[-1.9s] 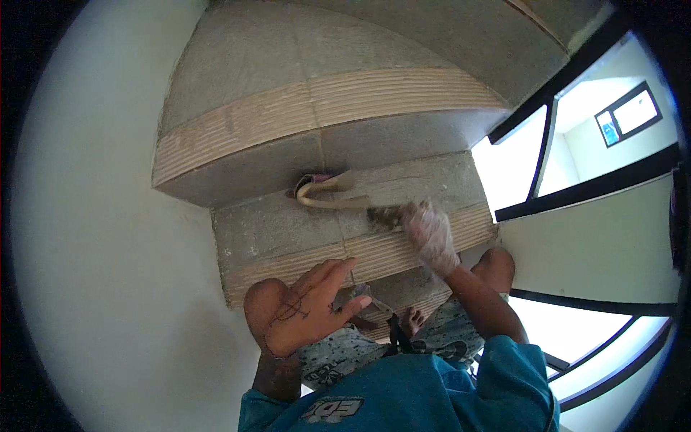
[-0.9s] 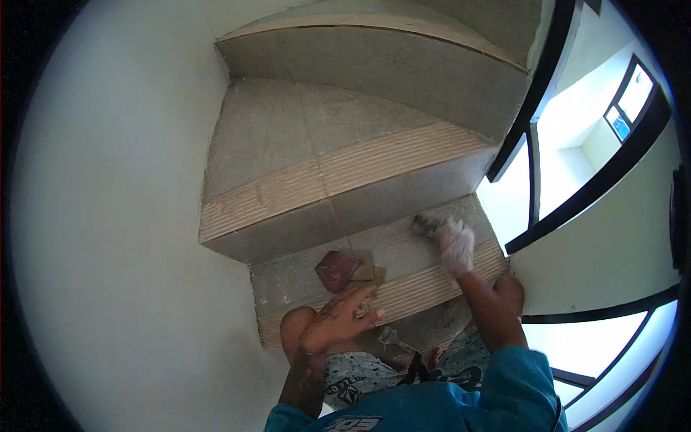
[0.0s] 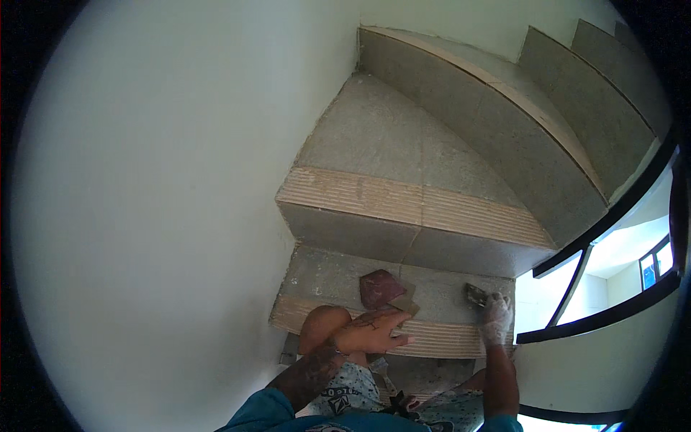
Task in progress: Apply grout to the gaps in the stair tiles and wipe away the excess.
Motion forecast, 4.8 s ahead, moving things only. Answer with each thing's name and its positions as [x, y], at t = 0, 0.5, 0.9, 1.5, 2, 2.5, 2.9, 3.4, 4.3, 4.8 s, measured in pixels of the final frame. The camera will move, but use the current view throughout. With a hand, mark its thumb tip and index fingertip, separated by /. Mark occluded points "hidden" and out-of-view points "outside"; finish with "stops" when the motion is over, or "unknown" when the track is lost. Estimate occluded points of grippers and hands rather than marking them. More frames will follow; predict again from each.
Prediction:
dark grout-stained scraper: [476, 295] [463, 293] [465, 296] [440, 316] [460, 308] [485, 306] [499, 304] [504, 305] [504, 303] [497, 301]
left hand: [411, 340]/[408, 318] [407, 341]/[405, 314] [405, 339]/[402, 314] [395, 337]/[391, 317] [393, 335]/[393, 310] [394, 337]/[394, 315] [388, 340]/[391, 317] stops
right hand: [488, 310]/[488, 301] [477, 308]/[479, 299] [477, 312]/[480, 308] [458, 325]/[458, 317] [477, 318]/[478, 310] [482, 323]/[487, 320] [482, 312]/[485, 319] [487, 313]/[490, 314] [484, 310]/[488, 313] [481, 311]/[487, 312]

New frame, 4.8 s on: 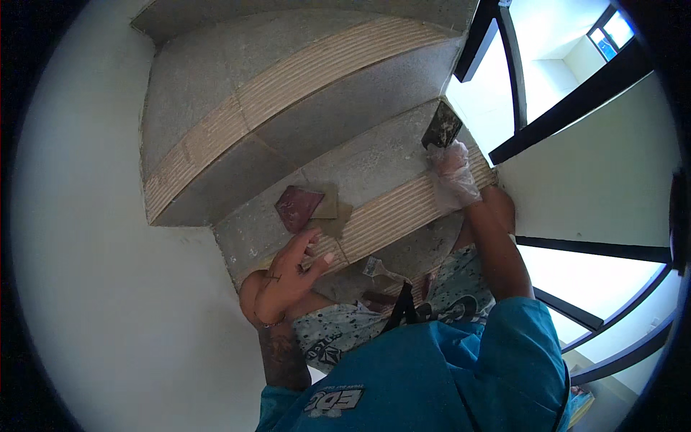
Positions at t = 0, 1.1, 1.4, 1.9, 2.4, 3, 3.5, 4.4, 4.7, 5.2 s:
dark grout-stained scraper: [442, 127] [436, 138] [430, 139] [433, 121] [459, 113] [450, 105] [437, 108] [432, 136] [452, 143] [453, 145]
right hand: [431, 149]/[438, 146] [426, 158]/[435, 156] [421, 161]/[430, 158] [413, 148]/[422, 153] [440, 133]/[442, 134] [440, 122]/[443, 127] [432, 129]/[436, 130] [427, 160]/[431, 157] [437, 166]/[442, 169] [438, 169]/[446, 173]

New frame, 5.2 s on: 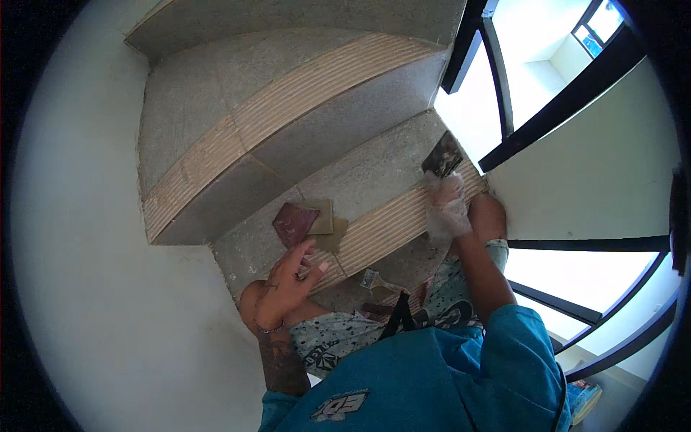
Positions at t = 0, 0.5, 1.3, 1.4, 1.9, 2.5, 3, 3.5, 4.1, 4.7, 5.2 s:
dark grout-stained scraper: [443, 156] [437, 152] [448, 142] [418, 152] [428, 148] [388, 182] [342, 203] [343, 195] [360, 172] [370, 178] [393, 171]
left hand: [322, 268]/[313, 244] [325, 271]/[312, 245] [325, 271]/[312, 246] [326, 273]/[314, 247] [315, 271]/[303, 247] [333, 265]/[321, 241] [331, 268]/[316, 243] [319, 258]/[301, 241] [305, 254]/[290, 240] stops
right hand: [428, 180]/[437, 184] [425, 180]/[433, 179] [436, 168]/[441, 173] [424, 178]/[431, 184] [420, 173]/[420, 169] [410, 182]/[408, 187] [371, 215]/[372, 217] [357, 209]/[354, 197] [355, 193]/[364, 191] [380, 185]/[374, 186] [404, 188]/[390, 187]

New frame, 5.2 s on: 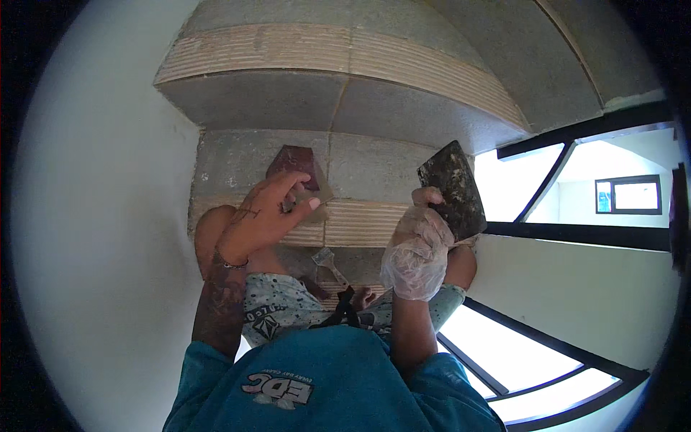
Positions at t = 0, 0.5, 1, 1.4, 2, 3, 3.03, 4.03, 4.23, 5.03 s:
dark grout-stained scraper: [453, 191] [454, 194] [469, 219] [467, 225] [393, 174] [372, 165] [375, 161] [374, 172] [372, 169] [391, 194]
right hand: [450, 210]/[443, 202] [444, 212]/[440, 206] [453, 227]/[455, 241] [456, 233]/[448, 250] [390, 186]/[403, 182] [377, 176]/[389, 175] [377, 177]/[388, 177] [360, 187]/[373, 183] [363, 184]/[371, 180] [374, 192]/[382, 194]

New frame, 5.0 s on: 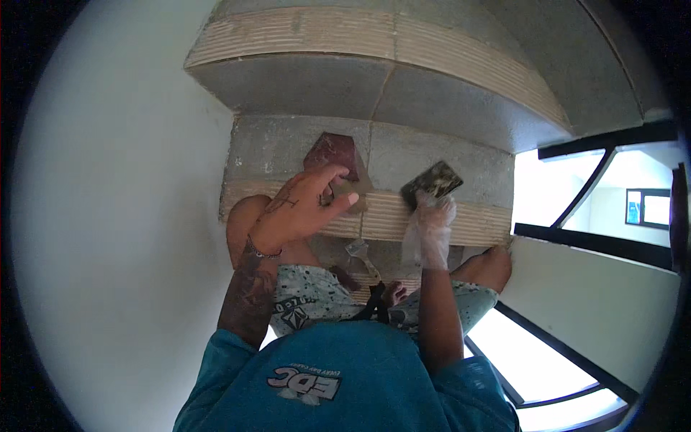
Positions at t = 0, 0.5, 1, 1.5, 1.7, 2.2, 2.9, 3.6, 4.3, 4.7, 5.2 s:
dark grout-stained scraper: [431, 185] [429, 157] [411, 167] [415, 169] [421, 165] [409, 144] [430, 135] [425, 141] [364, 124] [315, 167] [307, 163]
folded maroon and tan sandpaper: [336, 158] [336, 158] [336, 158] [336, 158] [336, 158] [336, 158] [336, 158] [336, 158] [336, 158] [338, 176] [326, 178]
right hand: [413, 182]/[422, 184] [408, 169]/[410, 170] [407, 176]/[410, 175] [405, 183]/[406, 183] [409, 179]/[410, 180] [399, 154]/[400, 161] [410, 139]/[409, 149] [409, 161]/[413, 163] [358, 150]/[370, 141] [337, 163]/[321, 157] [314, 148]/[298, 143]

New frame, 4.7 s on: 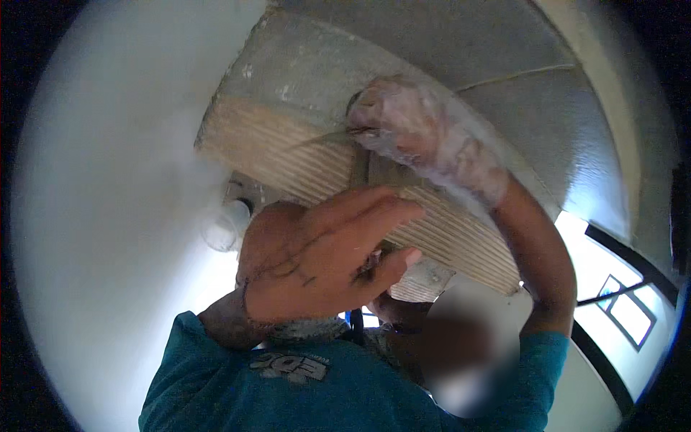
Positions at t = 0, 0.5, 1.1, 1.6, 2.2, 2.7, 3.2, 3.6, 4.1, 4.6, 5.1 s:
dark grout-stained scraper: [343, 132] [339, 127] [335, 126] [354, 128] [447, 172] [370, 79] [439, 138] [512, 175] [436, 143] [394, 86] [386, 84]
folded maroon and tan sandpaper: [373, 157] [361, 163] [365, 153] [377, 156] [426, 201] [420, 216] [418, 212] [473, 181] [504, 175] stops
left hand: [412, 277]/[405, 225] [182, 421]/[139, 353] [190, 410]/[165, 402] [299, 359]/[313, 364] [300, 297]/[286, 283] [347, 278]/[340, 263] [342, 279]/[333, 260] [344, 274]/[333, 255] [334, 274]/[325, 256] [342, 279]/[333, 254] [346, 279]/[346, 263]
right hand: [376, 138]/[356, 120] [360, 109]/[338, 93] [380, 96]/[354, 83] [386, 104]/[362, 91] [466, 161]/[443, 140] [362, 111]/[377, 64] [397, 153]/[418, 107] [486, 197]/[504, 169] [410, 171]/[428, 135] [375, 125]/[397, 94] [364, 113]/[379, 80]

